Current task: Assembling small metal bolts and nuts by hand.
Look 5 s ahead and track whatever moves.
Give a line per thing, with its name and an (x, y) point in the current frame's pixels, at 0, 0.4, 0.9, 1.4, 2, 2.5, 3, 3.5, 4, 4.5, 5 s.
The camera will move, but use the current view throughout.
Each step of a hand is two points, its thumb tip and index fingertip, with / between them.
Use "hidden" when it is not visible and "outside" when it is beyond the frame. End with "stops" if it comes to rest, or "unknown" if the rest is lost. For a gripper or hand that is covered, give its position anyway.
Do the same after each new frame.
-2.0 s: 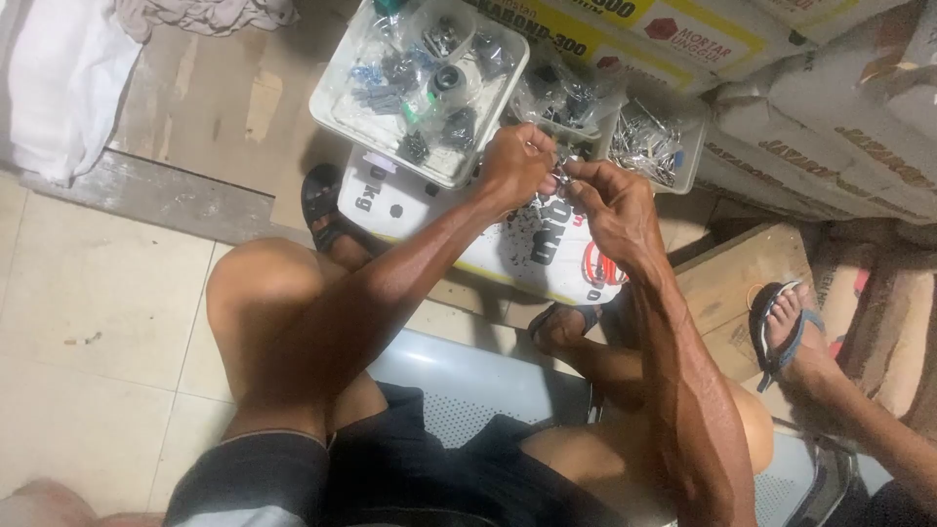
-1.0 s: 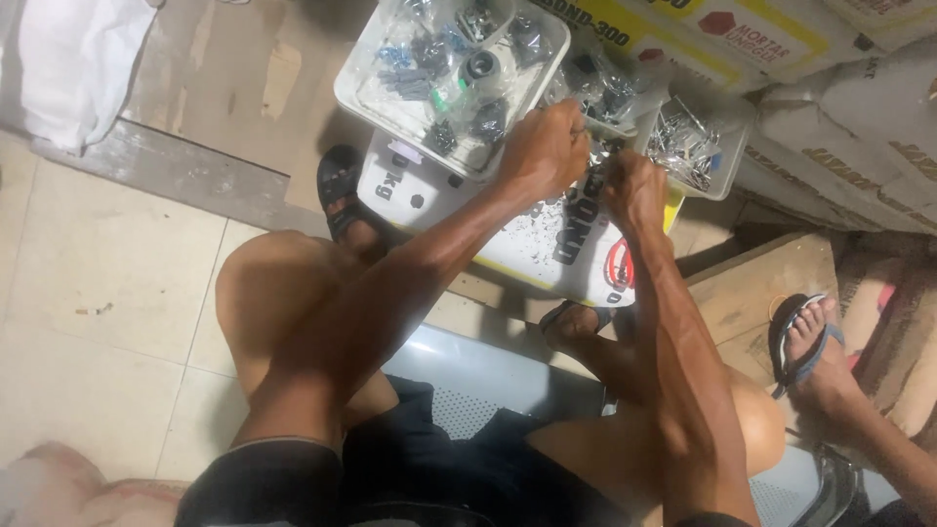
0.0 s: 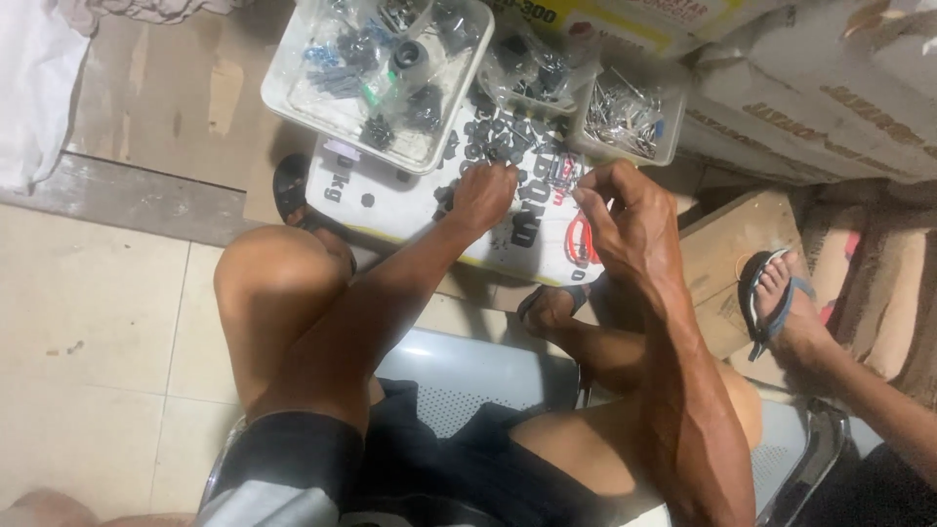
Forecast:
small silver bolt: (575, 190) (574, 173) (547, 163) (544, 162) (531, 143) hidden hidden hidden hidden hidden hidden
small black nut: hidden (528, 156) (538, 135) (542, 144) hidden hidden hidden hidden hidden hidden hidden
left hand: (504, 182)/(502, 188) (530, 158)/(535, 153) (528, 133)/(534, 118) (533, 141)/(540, 133) (514, 133)/(526, 134) (505, 118)/(517, 115) (518, 139)/(521, 145) (499, 199)/(499, 199) (532, 147)/(540, 141) (546, 139)/(546, 127) (547, 135)/(550, 127)
right hand: (579, 189)/(579, 189) (586, 175)/(580, 163) (557, 167)/(558, 149) (558, 163)/(557, 151) (537, 151)/(539, 144) (498, 140)/(503, 147) (572, 174)/(568, 173) (563, 184)/(561, 178) (594, 162)/(591, 148) (594, 164)/(588, 156) (585, 152)/(579, 145)

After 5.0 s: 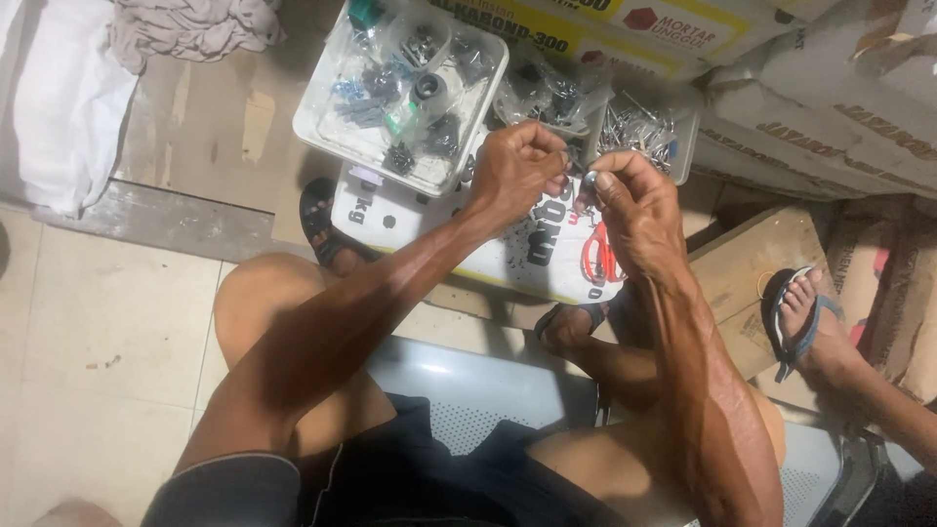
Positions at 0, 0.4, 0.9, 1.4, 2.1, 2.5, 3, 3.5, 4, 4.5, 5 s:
small silver bolt: (589, 177) (578, 157) (550, 144) hidden hidden hidden hidden hidden hidden hidden hidden
small silver bolt: hidden hidden hidden hidden hidden (580, 176) (566, 171) (548, 173) (563, 157) hidden hidden
left hand: (561, 157)/(564, 149) (566, 154)/(579, 149) (544, 144)/(553, 141) (491, 229)/(492, 229) (470, 217)/(467, 213) (483, 218)/(484, 208) (536, 162)/(542, 156) (531, 152)/(537, 147) (552, 156)/(560, 159) (533, 198)/(522, 189) (486, 223)/(483, 217)
right hand: (598, 172)/(592, 166) (585, 152)/(580, 149) (550, 150)/(549, 133) (561, 182)/(558, 171) (557, 183)/(561, 190) (589, 165)/(581, 168) (584, 177)/(578, 163) (558, 186)/(549, 165) (567, 159)/(568, 143) (545, 204)/(556, 193) (571, 201)/(565, 192)

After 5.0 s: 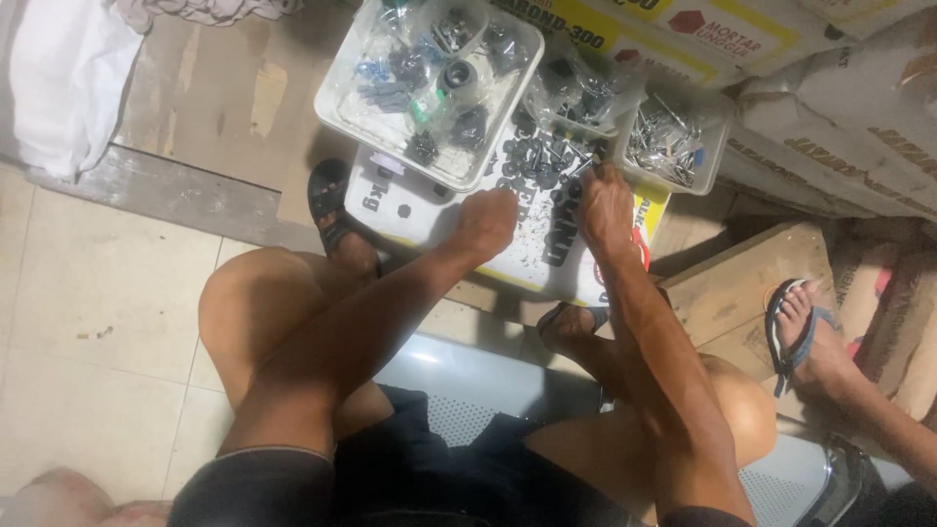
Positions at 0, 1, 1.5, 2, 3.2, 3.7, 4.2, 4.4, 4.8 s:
small silver bolt: hidden (606, 193) (583, 189) (587, 181) hidden hidden hidden hidden hidden
small silver bolt: hidden hidden hidden hidden hidden hidden (612, 213) (593, 208) (598, 202)
left hand: (505, 216)/(501, 210) (557, 162)/(561, 157) (563, 165)/(568, 160) (573, 179)/(583, 176) (545, 205)/(545, 210) (548, 200)/(550, 202) (566, 180)/(568, 170) (574, 177)/(573, 166) (579, 179)/(585, 171)
right hand: (590, 199)/(584, 189) (604, 207)/(607, 176) (592, 202)/(586, 180) (590, 186)/(596, 156) (600, 219)/(593, 211) (615, 203)/(612, 193) (622, 219)/(622, 206) (605, 215)/(602, 202) (611, 207)/(609, 194)

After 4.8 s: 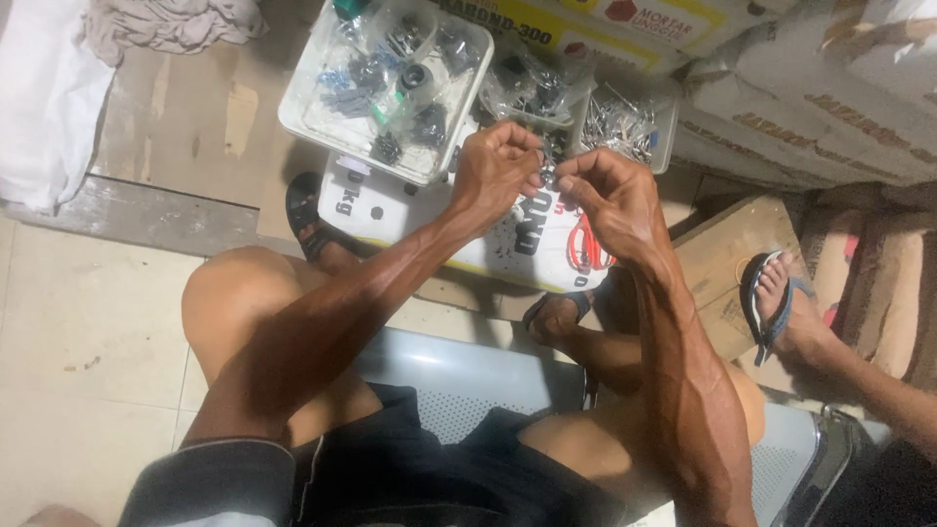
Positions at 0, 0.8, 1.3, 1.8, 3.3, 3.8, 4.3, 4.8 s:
small silver bolt: hidden hidden hidden (585, 174) (558, 150) hidden hidden hidden
left hand: (533, 157)/(538, 150) (511, 195)/(505, 184) (472, 208)/(471, 205) (517, 198)/(514, 194) (542, 151)/(553, 151) (495, 202)/(498, 201) (498, 224)/(500, 224) (534, 232)/(527, 236)
right hand: (564, 180)/(560, 168) (561, 176)/(558, 164) (570, 203)/(564, 199) (583, 188)/(580, 181) (563, 149)/(562, 136) (538, 171)/(543, 162) (572, 208)/(565, 207) (584, 204)/(575, 195)

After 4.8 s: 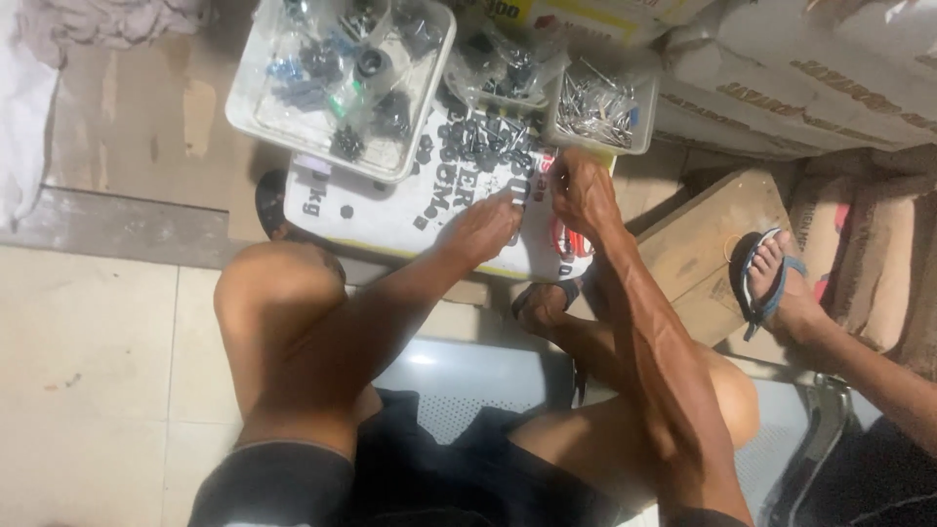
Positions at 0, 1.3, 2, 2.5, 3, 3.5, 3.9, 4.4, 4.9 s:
small silver bolt: hidden (532, 165) (541, 151) (537, 137) (507, 145) hidden hidden hidden hidden
left hand: (510, 221)/(504, 226) (511, 141)/(518, 141) (515, 130)/(520, 127) (529, 129)/(529, 135) (495, 154)/(492, 147) (442, 208)/(441, 209) (454, 176)/(451, 154) (468, 170)/(467, 170) (498, 158)/(504, 141)
right hand: (562, 188)/(552, 179) (536, 171)/(526, 161) (550, 154)/(539, 147) (542, 144)/(540, 145) (505, 151)/(511, 144) (558, 186)/(551, 181) (547, 196)/(535, 192) (604, 175)/(599, 162) (533, 186)/(529, 157)

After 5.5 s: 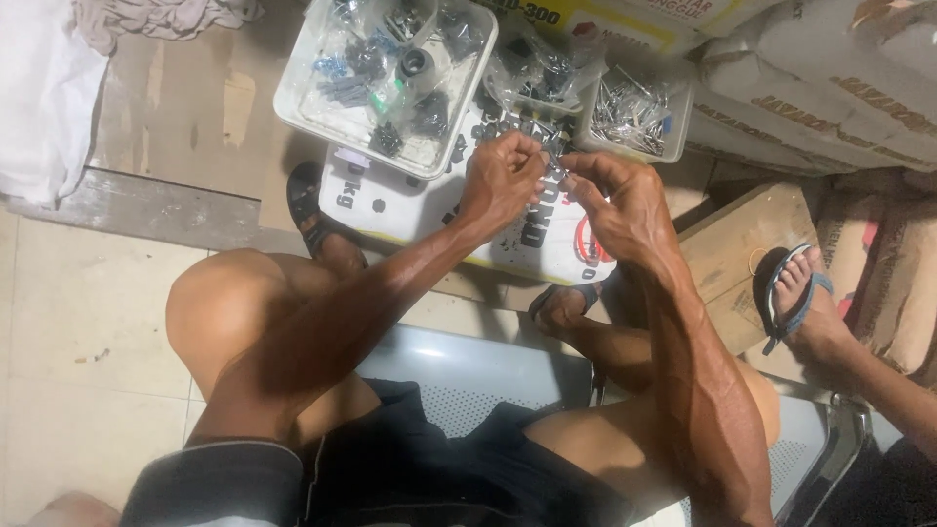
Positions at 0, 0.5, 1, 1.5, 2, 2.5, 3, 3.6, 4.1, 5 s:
small silver bolt: (561, 170) (552, 159) (553, 155) (556, 165) (552, 145) hidden hidden hidden hidden hidden
left hand: (540, 157)/(541, 153) (531, 146)/(533, 147) (536, 134)/(536, 140) (536, 153)/(538, 147) (547, 143)/(554, 140) (492, 188)/(495, 182) (506, 191)/(507, 186) (525, 161)/(529, 151) (537, 155)/(538, 146) (515, 216)/(508, 205)
right hand: (571, 178)/(561, 161) (564, 164)/(556, 150) (571, 165)/(561, 150) (571, 166)/(564, 156) (553, 148)/(550, 135) (528, 155)/(524, 151) (600, 203)/(591, 207) (573, 185)/(566, 170) (562, 186)/(556, 173) (574, 198)/(575, 190)

